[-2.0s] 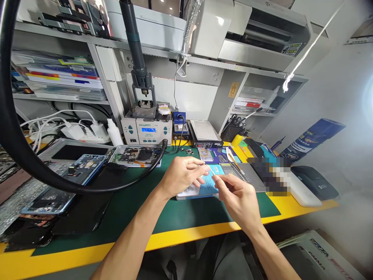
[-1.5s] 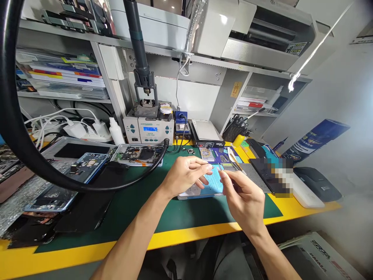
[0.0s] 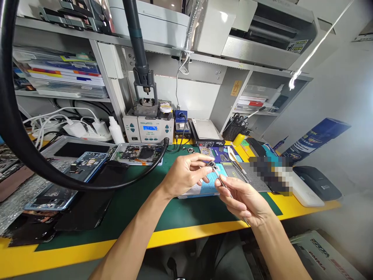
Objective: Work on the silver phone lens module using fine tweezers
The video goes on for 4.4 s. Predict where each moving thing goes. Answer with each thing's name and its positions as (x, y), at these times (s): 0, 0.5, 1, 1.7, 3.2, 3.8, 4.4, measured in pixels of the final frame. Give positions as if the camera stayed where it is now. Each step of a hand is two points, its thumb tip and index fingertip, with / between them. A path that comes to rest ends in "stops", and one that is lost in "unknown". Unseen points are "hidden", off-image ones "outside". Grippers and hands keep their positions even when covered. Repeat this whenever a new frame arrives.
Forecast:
fine metal tweezers: (228, 192) (229, 193) (229, 193) (227, 195) (222, 192) (220, 184) (224, 181)
left hand: (215, 170)/(216, 162) (214, 171)/(216, 163) (214, 170)/(215, 163) (213, 171)/(215, 163) (207, 166)/(210, 160) (206, 167)/(207, 161) (212, 167)/(204, 166)
right hand: (220, 176)/(216, 184) (219, 175)/(215, 184) (219, 176)/(215, 186) (217, 178)/(214, 189) (212, 172)/(212, 185) stops

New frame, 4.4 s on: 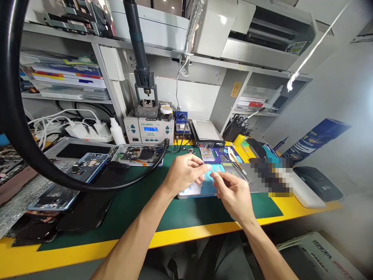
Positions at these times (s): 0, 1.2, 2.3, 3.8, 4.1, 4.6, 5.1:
silver phone lens module: (208, 166) (208, 163) (207, 167) (204, 185) (204, 185) (200, 180) (196, 158)
fine metal tweezers: (224, 182) (225, 191) (225, 192) (222, 186) (228, 184) (243, 176) (235, 153)
left hand: (212, 167)/(205, 167) (211, 168)/(211, 161) (210, 169)/(210, 164) (204, 159)/(203, 171) (201, 169)/(202, 172) (202, 182)/(201, 181) (196, 159)/(193, 159)
right hand: (211, 173)/(211, 181) (216, 172)/(212, 181) (215, 174)/(214, 186) (207, 180)/(210, 186) (216, 176)/(220, 188) (235, 161)/(230, 167) (226, 137)/(222, 140)

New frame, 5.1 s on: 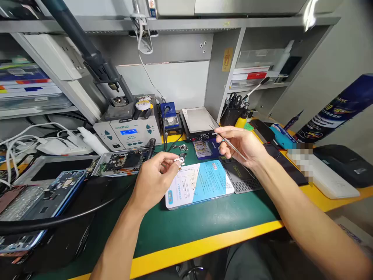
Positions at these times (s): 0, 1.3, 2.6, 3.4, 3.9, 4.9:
silver phone lens module: (180, 162) (178, 156) (194, 165) (195, 168) (195, 168) (193, 162)
fine metal tweezers: (231, 145) (221, 139) (215, 149) (212, 151) (214, 150) (219, 147)
left hand: (180, 163)/(179, 162) (185, 160)/(179, 154) (196, 173)/(197, 165) (196, 176)/(201, 164) (198, 174)/(199, 165) (192, 159)/(199, 169)
right hand: (217, 127)/(213, 131) (212, 140)/(210, 145) (206, 149)/(205, 158) (205, 154)/(206, 159) (204, 154)/(205, 157) (207, 151)/(205, 155)

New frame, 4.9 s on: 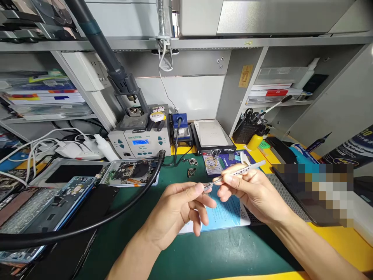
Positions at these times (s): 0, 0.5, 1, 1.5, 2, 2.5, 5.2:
silver phone lens module: (207, 187) (203, 185) (202, 186) (201, 198) (200, 201) (193, 210) (193, 210)
fine metal tweezers: (238, 173) (246, 181) (243, 180) (238, 173) (241, 174) (242, 179) hidden
left hand: (205, 183)/(213, 195) (197, 177)/(209, 193) (206, 189)/(210, 197) (198, 182)/(201, 193) (203, 206)/(206, 199) (211, 195)/(211, 190) outside
right hand: (223, 176)/(221, 180) (223, 185)/(221, 184) (222, 184)/(219, 185) (220, 178)/(218, 178) (225, 181)/(221, 177) (225, 187)/(223, 180) unknown

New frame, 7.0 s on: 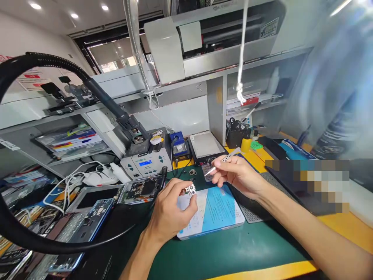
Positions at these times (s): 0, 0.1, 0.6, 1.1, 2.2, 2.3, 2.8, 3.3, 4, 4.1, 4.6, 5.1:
silver phone lens module: (190, 191) (191, 192) (191, 195) (191, 195) (193, 197) (193, 197) (193, 198) (192, 198) (191, 196) stops
fine metal tweezers: (223, 162) (220, 166) (212, 174) (209, 177) (211, 178) (210, 178) (210, 177) (211, 178) (213, 174) (213, 174) (215, 178) (219, 182)
right hand: (212, 163)/(209, 167) (210, 167)/(209, 172) (205, 178)/(204, 183) (201, 177)/(199, 184) (201, 180)/(200, 187) (201, 180)/(200, 188) (201, 180)/(201, 186) (201, 182)/(201, 186) (201, 179)/(202, 181) (202, 179)/(202, 181) (202, 187)/(200, 187) (202, 191)/(198, 189)

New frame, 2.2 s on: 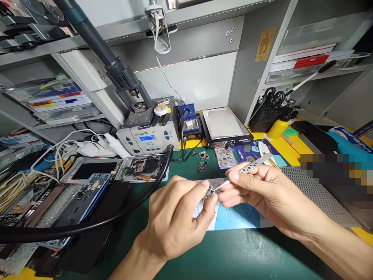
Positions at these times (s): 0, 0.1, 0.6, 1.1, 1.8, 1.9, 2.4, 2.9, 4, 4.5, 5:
silver phone lens module: (210, 191) (210, 191) (210, 193) (209, 192) (209, 190) (208, 191) (207, 190) (206, 190) (220, 214) (255, 263) (222, 196)
fine metal tweezers: (244, 171) (244, 171) (244, 171) (245, 172) (253, 169) (253, 168) (259, 176) (270, 185) (267, 179) (261, 161) (267, 153)
left hand: (206, 194)/(207, 184) (206, 194)/(207, 186) (207, 195)/(208, 187) (208, 195)/(208, 186) (209, 197)/(211, 186) (209, 198)/(211, 186) (208, 198)/(209, 186) (207, 198)/(209, 187) (211, 196)/(213, 204) (254, 279)/(246, 263) (224, 213)/(225, 211)
right hand: (227, 172)/(224, 182) (227, 172)/(224, 183) (229, 174)/(226, 181) (229, 176)/(227, 181) (231, 172)/(230, 175) (232, 172)/(230, 175) (233, 184)/(228, 184) (231, 191)/(228, 189) (233, 186)/(228, 188) (232, 162)/(230, 168) (237, 152)/(235, 156)

